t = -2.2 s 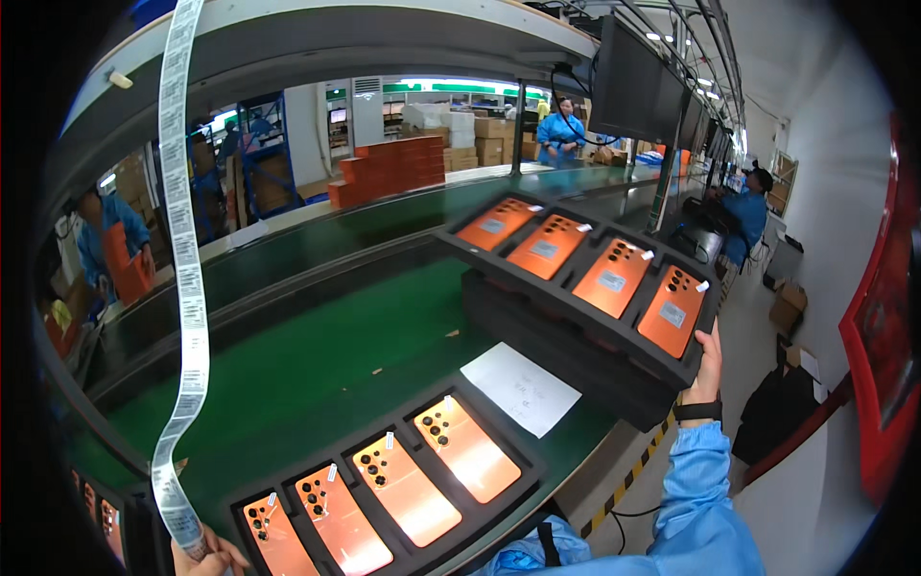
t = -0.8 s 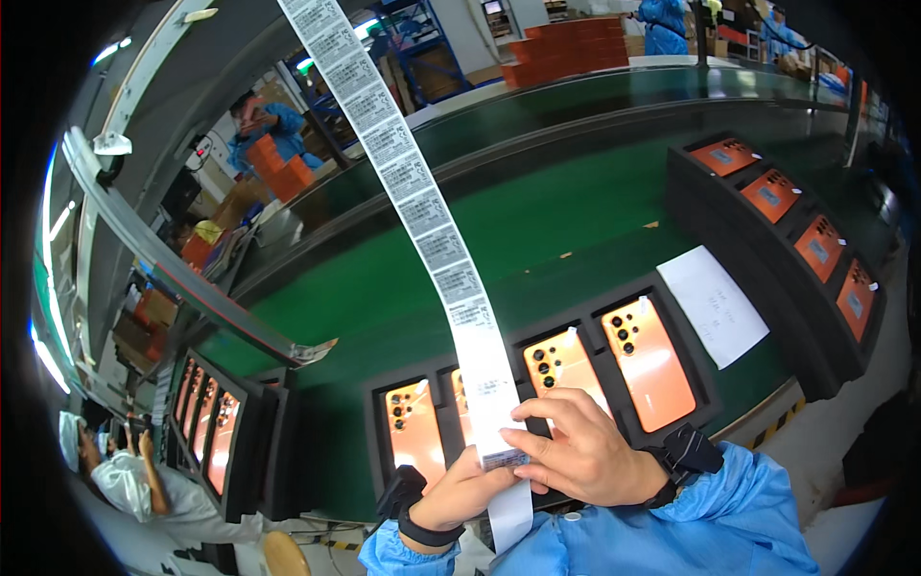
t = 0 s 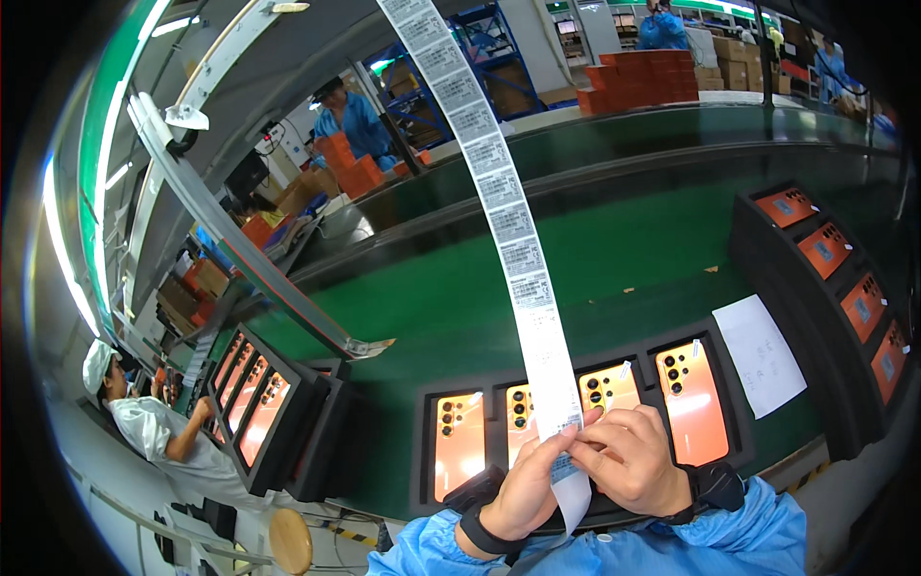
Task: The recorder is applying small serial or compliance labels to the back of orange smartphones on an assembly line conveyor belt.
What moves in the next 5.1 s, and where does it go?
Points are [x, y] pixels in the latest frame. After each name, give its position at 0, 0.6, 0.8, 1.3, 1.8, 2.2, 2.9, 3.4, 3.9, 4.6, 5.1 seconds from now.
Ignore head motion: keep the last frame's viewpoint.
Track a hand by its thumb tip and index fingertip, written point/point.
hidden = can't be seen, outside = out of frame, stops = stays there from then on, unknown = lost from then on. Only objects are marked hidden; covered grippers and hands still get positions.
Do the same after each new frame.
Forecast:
long white strip of labels: [521, 259] [499, 259] [546, 229] [561, 170] [532, 158] [540, 151] [540, 158] [522, 191] [524, 183] [504, 168] [519, 168]
small gray printed label: [564, 465] [618, 436] [719, 381] [754, 363] [733, 353] [743, 354] [744, 340] [713, 353] [711, 348] [705, 344] [701, 350]
left hand: [564, 425]/[590, 412] [556, 374]/[587, 369] [625, 347]/[626, 340] [683, 373]/[683, 363] [682, 371]/[677, 365] [679, 360]/[676, 358] [680, 384]/[693, 371] [691, 431]/[692, 424] [666, 413]/[685, 389] [670, 412]/[686, 386] [710, 434]/[704, 433]
right hand: [587, 460]/[576, 443] [627, 456]/[627, 440] [730, 383]/[741, 364] [762, 364]/[770, 354] [743, 354]/[749, 347] [749, 356]/[754, 347] [755, 342]/[757, 336] [725, 353]/[725, 345] [723, 348]/[721, 341] [718, 344]/[716, 337] [713, 349]/[712, 342]

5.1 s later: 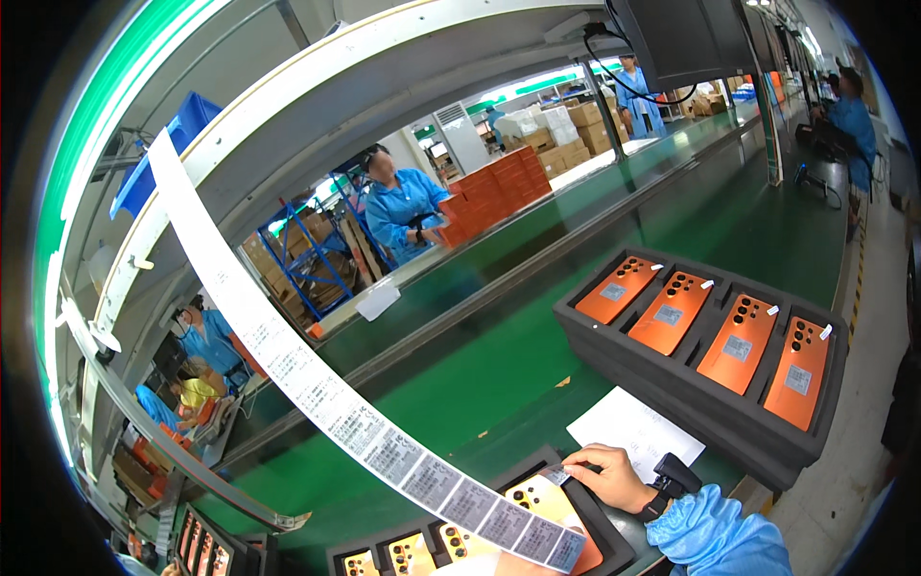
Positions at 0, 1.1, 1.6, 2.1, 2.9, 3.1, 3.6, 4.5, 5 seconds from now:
long white strip of labels: [317, 389] [335, 440] [470, 552] [464, 573] [472, 567] [473, 566] [488, 564] [659, 453] [421, 416]
small gray printed label: [555, 474] [557, 485] hidden hidden hidden hidden hidden [547, 535] [543, 546]
left hand: [572, 552]/[569, 551] [552, 574]/[558, 558] outside/[582, 573] outside outside outside outside outside outside
right hand: [569, 469]/[566, 463] [568, 480]/[566, 475] [556, 515]/[556, 508] [570, 522]/[573, 518] [560, 529]/[569, 521] [559, 529]/[568, 522] [560, 530]/[569, 522] [578, 535]/[568, 509] [567, 522]/[540, 502]

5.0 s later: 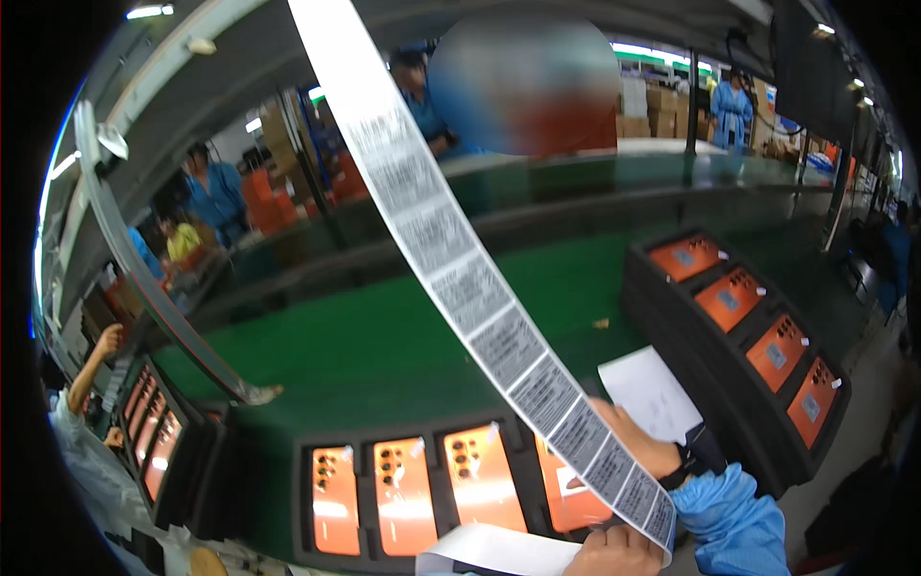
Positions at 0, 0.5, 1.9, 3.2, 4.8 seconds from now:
long white strip of labels: [468, 295] [397, 198] [379, 303] [320, 284] [507, 291]
small gray printed label: hidden hidden [426, 494] [437, 500] [569, 426]
left hand: [636, 560]/[631, 543] [591, 473]/[591, 463] [454, 511]/[471, 498] [395, 437]/[438, 429] [488, 427]/[493, 423]
right hand: [581, 464]/[560, 433] [657, 437]/[654, 423] [447, 495]/[434, 475] [459, 514]/[449, 510] [587, 426]/[594, 419]

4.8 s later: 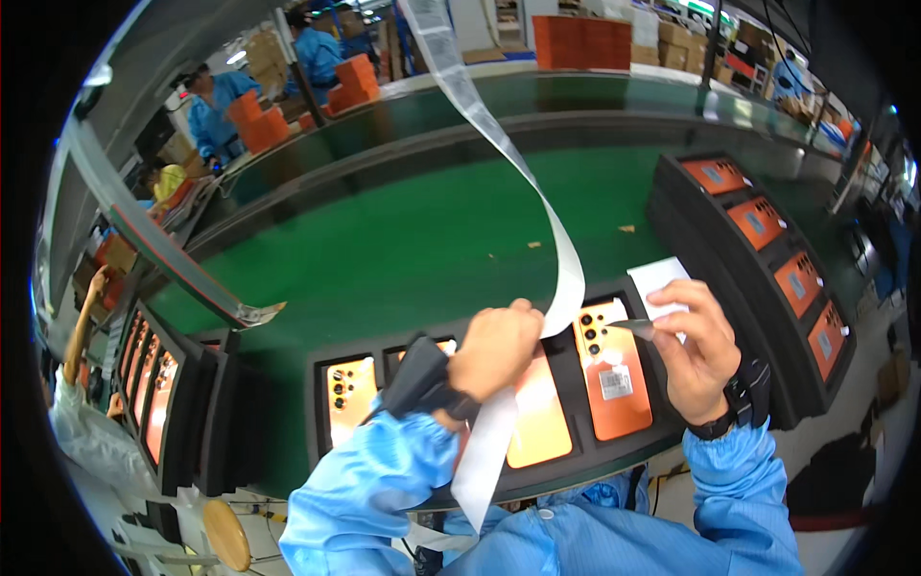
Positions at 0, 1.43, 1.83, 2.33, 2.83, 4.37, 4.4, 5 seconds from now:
long white strip of labels: [540, 194] [782, 369] [784, 368] [783, 369] [777, 362] [411, 231] [407, 229] [315, 258]
small gray printed label: [630, 327] [526, 415] [525, 415] [525, 414] [524, 416] hidden hidden hidden
small gray printed label: hidden hidden hidden hidden hidden [429, 362] [424, 364] [361, 407]
left hand: [518, 339]/[523, 334] [621, 542]/[610, 537] [621, 542]/[610, 537] [621, 541]/[609, 536] [619, 539]/[609, 533] [435, 395]/[459, 376] [431, 395]/[455, 378] [332, 350]/[373, 328]
right hand: [647, 328]/[660, 319] [536, 409]/[539, 402] [533, 409]/[538, 404] [532, 410]/[536, 403] [531, 413]/[534, 404] [449, 387]/[427, 341] [445, 387]/[422, 343] [385, 400]/[363, 381]

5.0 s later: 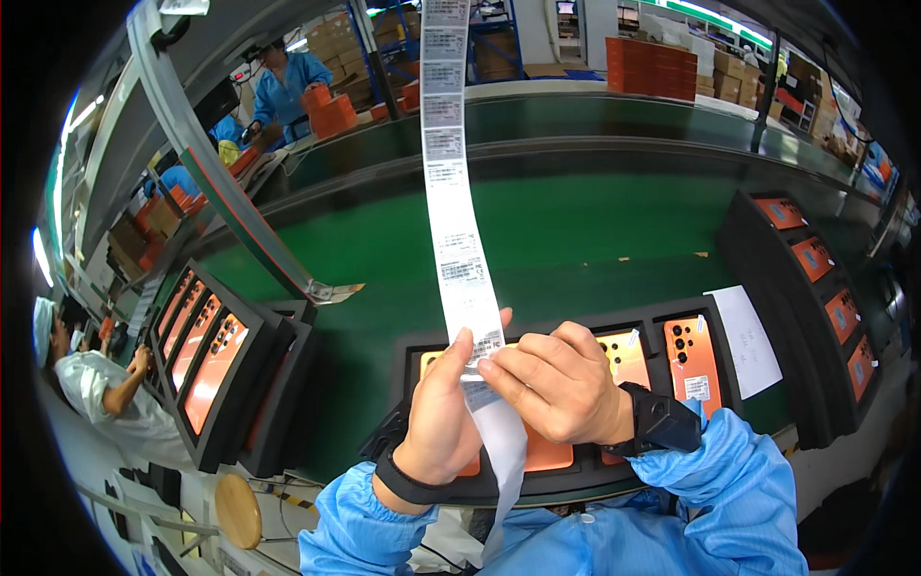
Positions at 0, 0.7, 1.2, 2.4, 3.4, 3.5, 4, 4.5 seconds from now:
long white strip of labels: [455, 230] [510, 214] [606, 218] [804, 371] [795, 387] stops
small gray printed label: [482, 389] [616, 294] [617, 294] [536, 423] stops
left hand: [459, 328]/[499, 310] [525, 346]/[529, 343] [547, 363]/[549, 355] [597, 552]/[591, 541] stops
right hand: [510, 383]/[496, 361] [633, 309]/[643, 278] [636, 305]/[641, 294] [547, 422]/[547, 415] stops

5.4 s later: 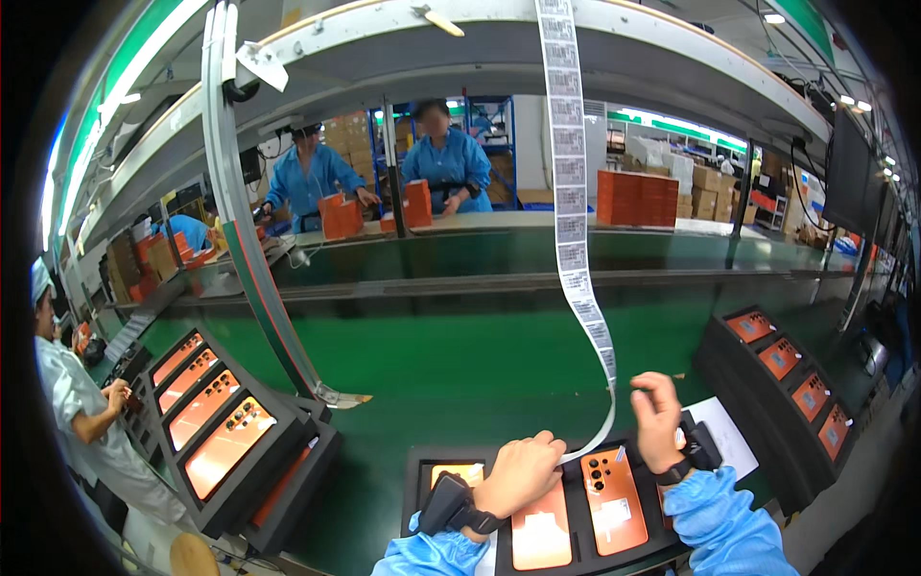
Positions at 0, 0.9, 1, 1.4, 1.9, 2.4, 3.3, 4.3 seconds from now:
long white strip of labels: [573, 259] [516, 285] [503, 286] [489, 295] [516, 313] [411, 310] [465, 264] [486, 238]
small gray printed label: hidden [513, 449] [517, 464] [513, 469] [503, 498] [495, 509] hidden [544, 422]
left hand: [554, 469]/[551, 460] [529, 468]/[541, 462] [533, 481]/[545, 474] [525, 472]/[545, 470] [489, 471]/[512, 462] [433, 437]/[456, 431] [468, 486]/[464, 478] [464, 466]/[454, 464]
right hand: [632, 398]/[632, 387] [550, 466]/[550, 432] [540, 468]/[540, 435] [541, 481]/[529, 467] [530, 498]/[518, 484] [518, 523]/[512, 506] [558, 451]/[563, 441] [562, 424]/[562, 416]

